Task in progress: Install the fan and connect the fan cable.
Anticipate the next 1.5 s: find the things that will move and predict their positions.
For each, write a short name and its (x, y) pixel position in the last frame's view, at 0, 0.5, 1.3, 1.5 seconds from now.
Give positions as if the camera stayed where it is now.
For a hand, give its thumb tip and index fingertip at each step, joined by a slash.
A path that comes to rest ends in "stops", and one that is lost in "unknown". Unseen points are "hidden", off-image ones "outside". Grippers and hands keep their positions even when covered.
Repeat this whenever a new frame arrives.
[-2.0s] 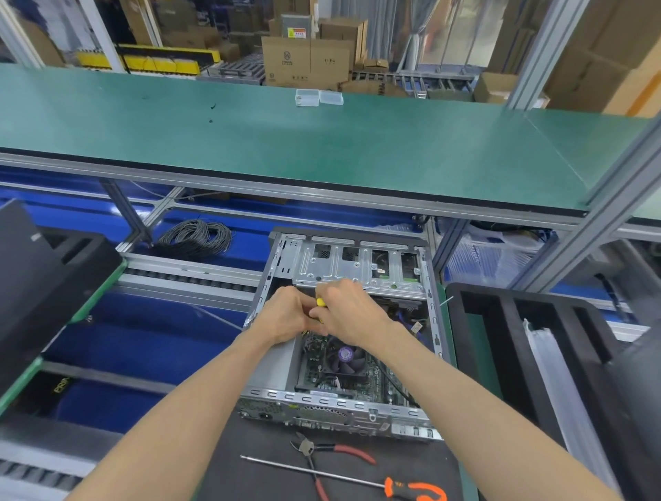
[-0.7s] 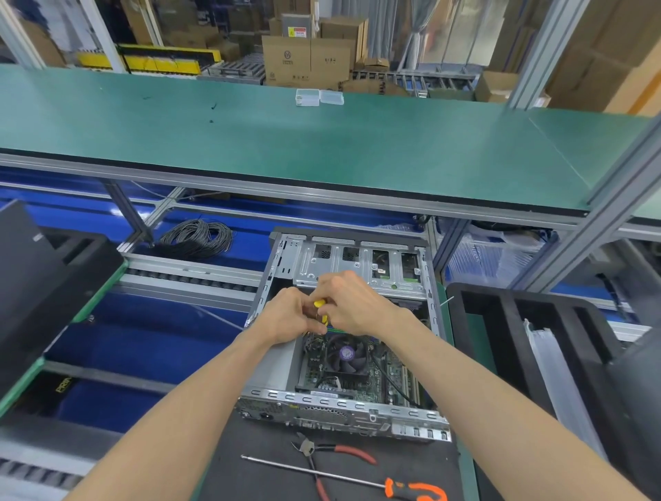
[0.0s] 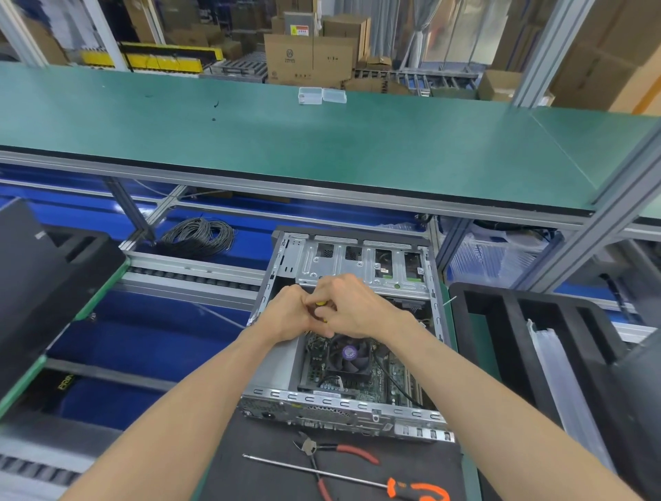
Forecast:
yellow and black screwdriver: (321, 305) (328, 314) (329, 325) (329, 328)
left hand: (330, 337)/(320, 329) (330, 334)/(330, 326) (325, 332)/(320, 330) (303, 321)/(318, 325)
right hand: (323, 308)/(312, 312) (330, 310)/(322, 314) (318, 315)/(322, 303) (339, 322)/(326, 314)

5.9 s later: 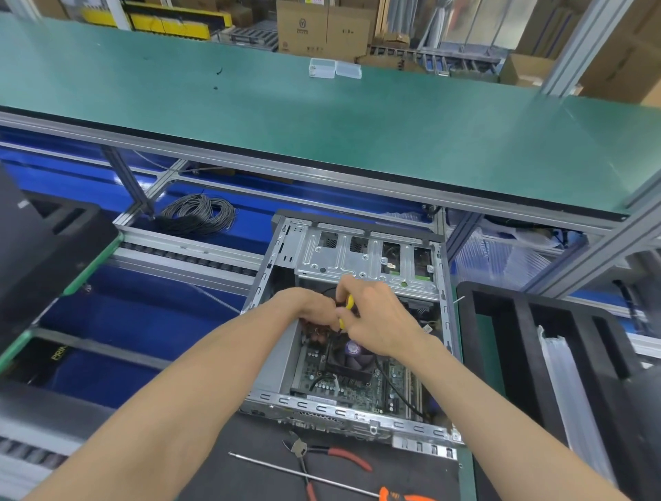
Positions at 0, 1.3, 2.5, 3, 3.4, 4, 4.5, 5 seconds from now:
yellow and black screwdriver: (346, 312) (353, 343) (375, 345) (382, 318) (480, 284) (618, 374) (596, 396) (561, 400)
CPU cooling fan with heatsink: (351, 357) (343, 348) (351, 336) (351, 303) (432, 259) (584, 327) (533, 341) (507, 349)
left hand: (335, 326)/(326, 332) (319, 312)/(332, 321) (330, 364)/(353, 311) (337, 329)/(358, 279) (420, 290)/(441, 235) (591, 353)/(593, 290) (536, 364)/(535, 318) (505, 370)/(506, 336)
right hand: (341, 306)/(343, 300) (333, 377)/(347, 316) (345, 372)/(365, 314) (342, 345)/(361, 299) (417, 305)/(441, 259) (585, 380)/(591, 350) (589, 401)/(588, 400) (554, 389)/(555, 387)

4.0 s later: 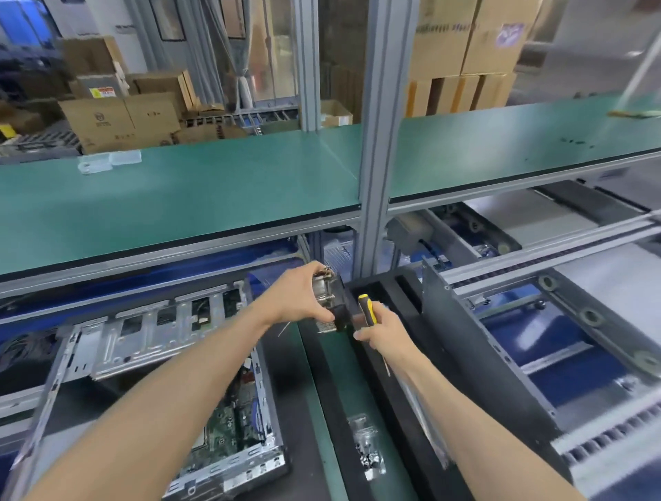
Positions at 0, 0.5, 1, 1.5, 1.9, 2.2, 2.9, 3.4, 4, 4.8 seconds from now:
yellow and black screwdriver: (372, 320) (389, 338) (380, 351) (355, 355) (299, 351) (238, 348) (225, 363) (237, 356) (237, 347) (235, 346)
CPU cooling fan with heatsink: (330, 301) (343, 322) (340, 336) (337, 342) stops
blue and black SATA cable bunch: (256, 413) (256, 413) (256, 413) (256, 413) (256, 413) (256, 413) (256, 413) (256, 413) (255, 412) (194, 427)
left hand: (333, 318)/(329, 270) (348, 338)/(341, 302) (343, 354)/(338, 325) (333, 325)/(331, 294) (251, 326)/(255, 314) (181, 374)/(191, 366) (185, 401)/(176, 383) (155, 396)/(150, 408) (235, 368)/(229, 363) (233, 368)/(234, 370)
right hand: (354, 337)/(353, 312) (386, 346)/(384, 346) (372, 349)/(373, 348) (347, 351)/(349, 350) (293, 345)/(293, 348) (239, 351)/(240, 357) (228, 363)/(226, 361) (241, 350)/(238, 351) stops

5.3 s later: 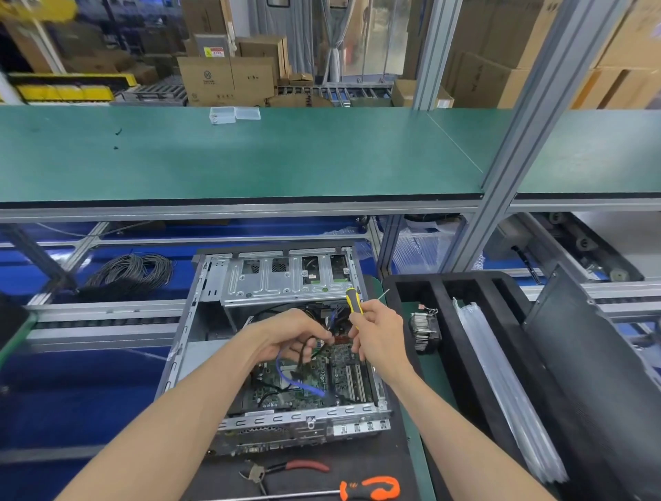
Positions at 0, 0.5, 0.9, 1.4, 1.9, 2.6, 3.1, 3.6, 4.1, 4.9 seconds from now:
yellow and black screwdriver: (355, 306) (357, 308) (359, 311) (328, 334) (321, 336) (329, 333) (334, 353) stops
blue and black SATA cable bunch: (284, 372) (279, 383) (279, 386) (282, 381) (283, 382) (285, 381) (287, 378) (304, 335) (306, 390) (310, 388)
left hand: (330, 338)/(330, 346) (321, 353)/(300, 351) (305, 353)/(301, 360) (298, 353)/(300, 359) (303, 353)/(303, 359) (310, 354)/(307, 356) (312, 350)/(310, 361) (314, 341)/(319, 332) (324, 345)/(328, 362) (324, 345)/(322, 363)
right hand: (355, 314)/(352, 312) (354, 313)/(352, 312) (353, 313)/(352, 315) (331, 340)/(341, 338) (337, 342)/(341, 340) (343, 358)/(342, 346) (325, 377)/(325, 380) (334, 344)/(327, 340) (339, 302)/(332, 313) (337, 303)/(327, 316)

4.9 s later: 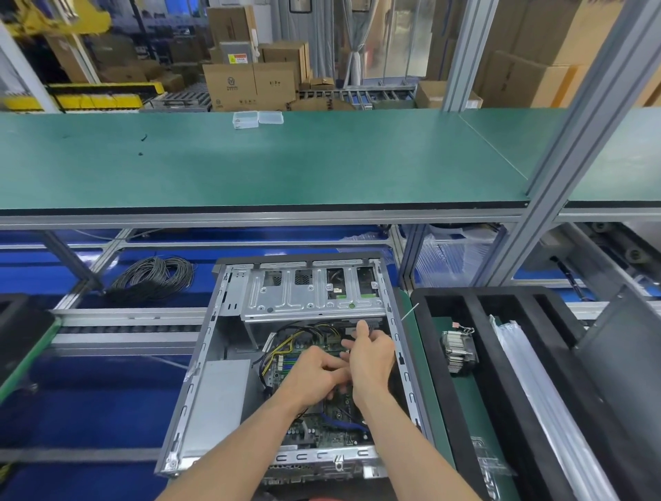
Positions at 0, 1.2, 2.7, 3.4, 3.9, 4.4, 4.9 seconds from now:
blue and black SATA cable bunch: (337, 418) (351, 392) (353, 364) (321, 334) (341, 328) (387, 296) (409, 297)
left hand: (352, 369)/(350, 390) (369, 328)/(367, 348) (358, 318)/(367, 335) (257, 260)/(281, 265) (350, 368)/(339, 376) (359, 313)/(343, 330) (360, 279)/(367, 294)
right hand: (366, 321)/(354, 336) (364, 349)/(356, 354) (364, 333)/(350, 338) (306, 340)/(305, 369) (344, 286)/(336, 301) (429, 249)/(418, 265) (425, 298)/(413, 301)

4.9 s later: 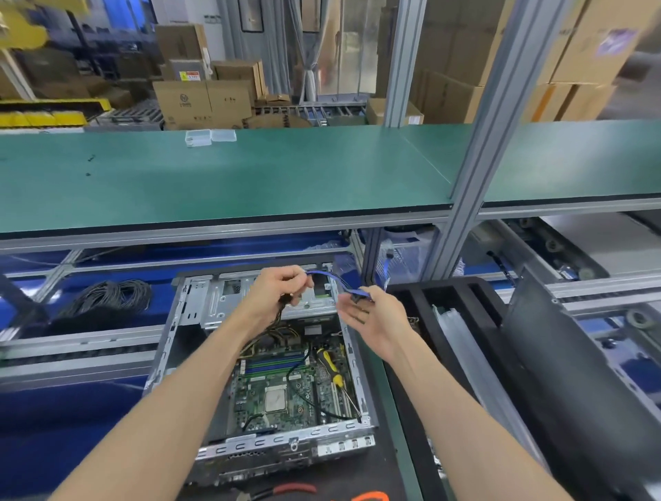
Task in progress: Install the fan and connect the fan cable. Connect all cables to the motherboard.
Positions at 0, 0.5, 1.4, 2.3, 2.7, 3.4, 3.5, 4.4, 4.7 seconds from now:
blue and black SATA cable bunch: (349, 289) (324, 324) (304, 354) (302, 352) (325, 294) (433, 329) (439, 335) (407, 343) (407, 343)
left hand: (306, 278)/(311, 289) (246, 340)/(269, 335) (271, 342)/(263, 347) (281, 361)/(300, 353) (320, 311)/(334, 293) (424, 346)/(433, 344) (428, 350)/(437, 348) (304, 311)/(311, 302) (282, 362)/(280, 360)
right hand: (364, 290)/(353, 293) (345, 288)/(335, 297) (308, 322)/(304, 335) (307, 320)/(302, 336) (341, 256)/(331, 274) (434, 294)/(437, 308) (443, 301)/(444, 317) (340, 323)/(335, 314) (316, 359)/(311, 353)

